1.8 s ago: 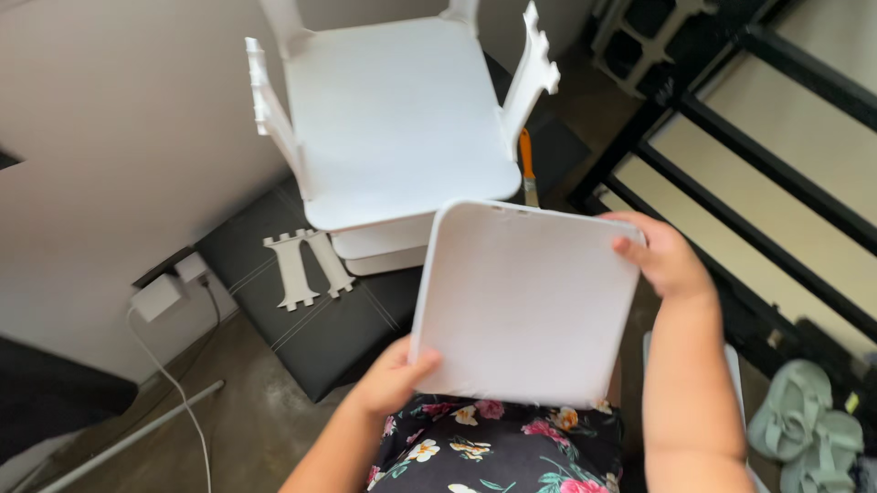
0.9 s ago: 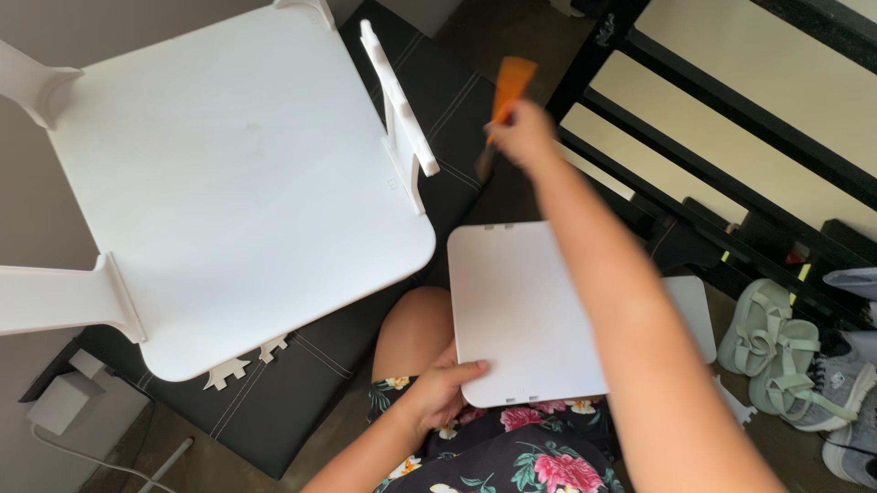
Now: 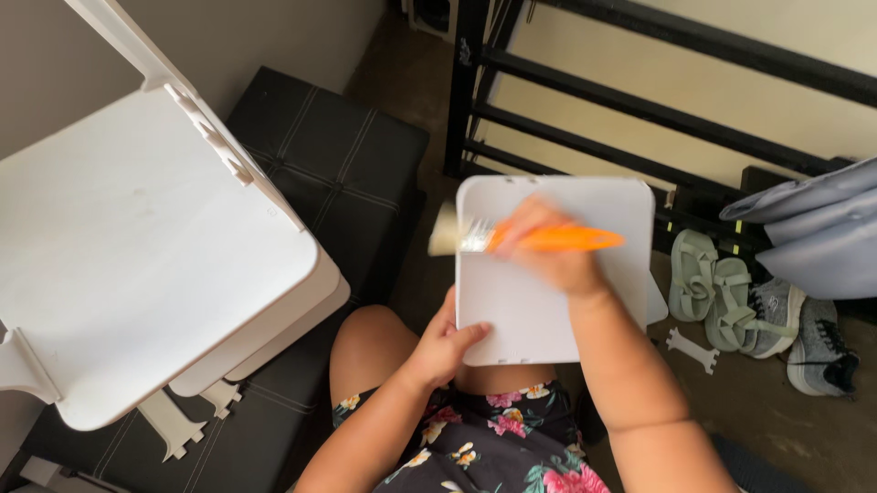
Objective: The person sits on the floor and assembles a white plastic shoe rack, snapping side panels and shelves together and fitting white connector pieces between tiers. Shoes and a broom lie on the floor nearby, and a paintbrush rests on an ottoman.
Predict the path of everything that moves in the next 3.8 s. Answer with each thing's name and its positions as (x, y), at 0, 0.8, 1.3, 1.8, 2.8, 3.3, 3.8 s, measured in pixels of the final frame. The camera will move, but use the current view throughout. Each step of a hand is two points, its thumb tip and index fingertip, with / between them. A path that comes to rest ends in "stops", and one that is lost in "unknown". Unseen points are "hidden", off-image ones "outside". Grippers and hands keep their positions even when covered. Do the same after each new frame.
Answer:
white square plastic shelf panel: (551, 274) (530, 254) (512, 239) (485, 219) (460, 214) (471, 233) (467, 240)
orange-handled paintbrush: (528, 238) (540, 255) (530, 270) (611, 269) (597, 236) (624, 201) (599, 222)
left hand: (487, 327)/(483, 281) (475, 309)/(473, 284) (453, 298)/(460, 278) (419, 277)/(449, 261) (404, 290)/(421, 268) (414, 306)/(425, 285) (419, 313)/(430, 293)
right hand: (507, 229)/(524, 229) (523, 259)/(534, 260) (587, 220)/(595, 225) (557, 274)/(559, 276) (575, 227)/(581, 236) (573, 193)/(578, 198) (575, 207)/(578, 211)

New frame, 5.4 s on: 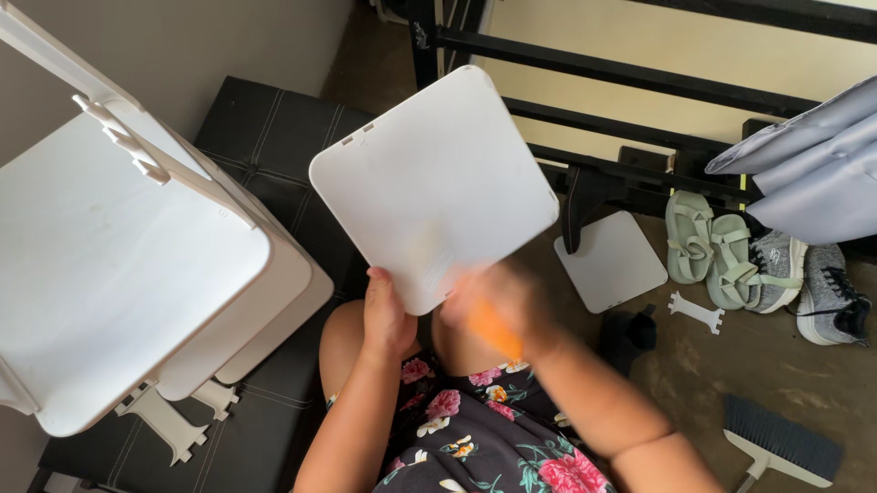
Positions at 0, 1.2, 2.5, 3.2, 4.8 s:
white square plastic shelf panel: (433, 186) (413, 177) (472, 215) (534, 189) (107, 69)
orange-handled paintbrush: (473, 301) (473, 336) hidden hidden hidden
left hand: (369, 269)/(401, 245) (372, 265)/(404, 241) (429, 275)/(425, 243) (556, 312)/(569, 249) unknown
right hand: (498, 283)/(495, 290) (488, 307)/(491, 305) (348, 215)/(337, 197) (620, 143)/(609, 141) outside

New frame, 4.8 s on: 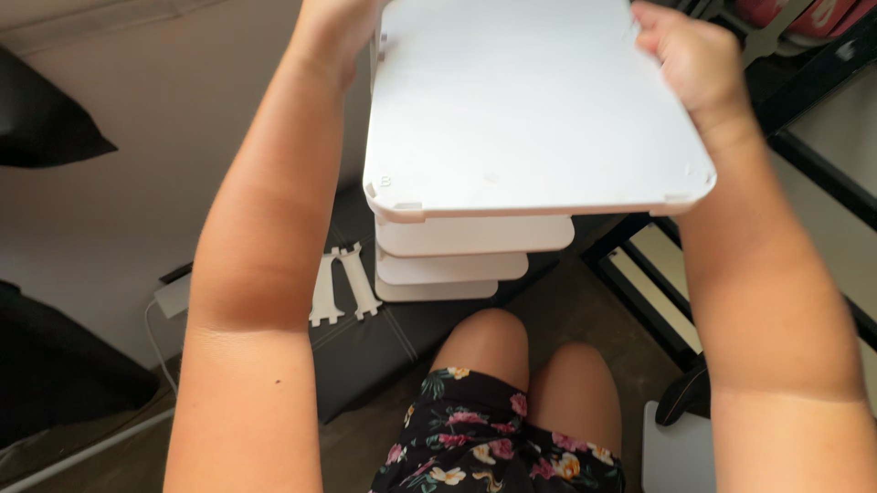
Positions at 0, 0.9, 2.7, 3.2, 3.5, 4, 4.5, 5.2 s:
white square plastic shelf panel: (528, 96) (506, 79) hidden hidden hidden (517, 85) (514, 44) outside
right hand: (654, 28)/(641, 2) (619, 32)/(597, 2) unknown

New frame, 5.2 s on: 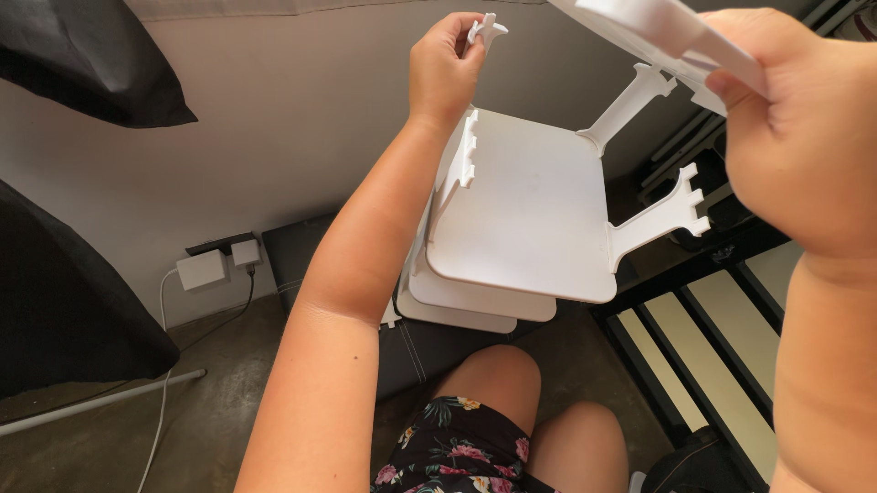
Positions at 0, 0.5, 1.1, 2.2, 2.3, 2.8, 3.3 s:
white square plastic shelf panel: (658, 34) (648, 37) (754, 21) (607, 92) (621, 95) (614, 110) (619, 116)
left hand: (477, 38)/(485, 25) (486, 43)/(478, 10) (579, 14)/outside outside outside/(494, 6) outside/(475, 23) (493, 2)/(481, 18)
right hand: (727, 66)/(696, 32) (730, 88)/(697, 68) outside (716, 74)/(701, 64) (725, 79)/(709, 69) (723, 92)/(710, 75) (718, 94)/(706, 77)

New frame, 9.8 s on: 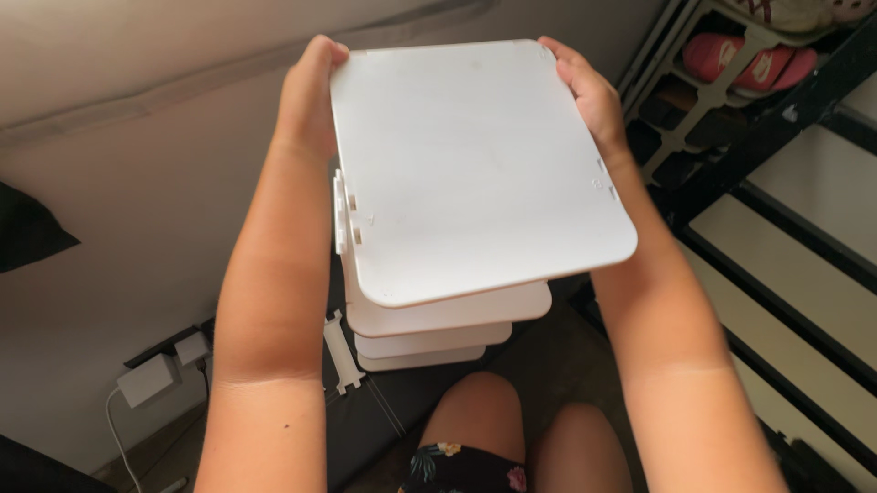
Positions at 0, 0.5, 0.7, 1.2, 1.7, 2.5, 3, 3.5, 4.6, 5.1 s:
white square plastic shelf panel: (469, 162) (464, 156) (467, 165) (462, 167) (473, 160) (451, 130) (444, 123) (448, 109) (463, 138) (467, 148)
left hand: (337, 46)/(352, 56) (339, 42)/(349, 52) (340, 51)/(350, 62) (332, 52)/(353, 61) (331, 38)/(353, 51) (402, 222)/(370, 153) (409, 205)/(377, 131) (404, 201)/(380, 121) (396, 218)/(375, 133) (348, 268)/(275, 190)
right hand: (566, 66)/(545, 45) (560, 70)/(536, 56) (560, 73)/(537, 60) (561, 71)/(536, 54) (564, 80)/(560, 31) (486, 204)/(427, 168) (498, 192)/(435, 166) (515, 198)/(445, 168) (493, 213)/(437, 187) (614, 292)/(662, 172)

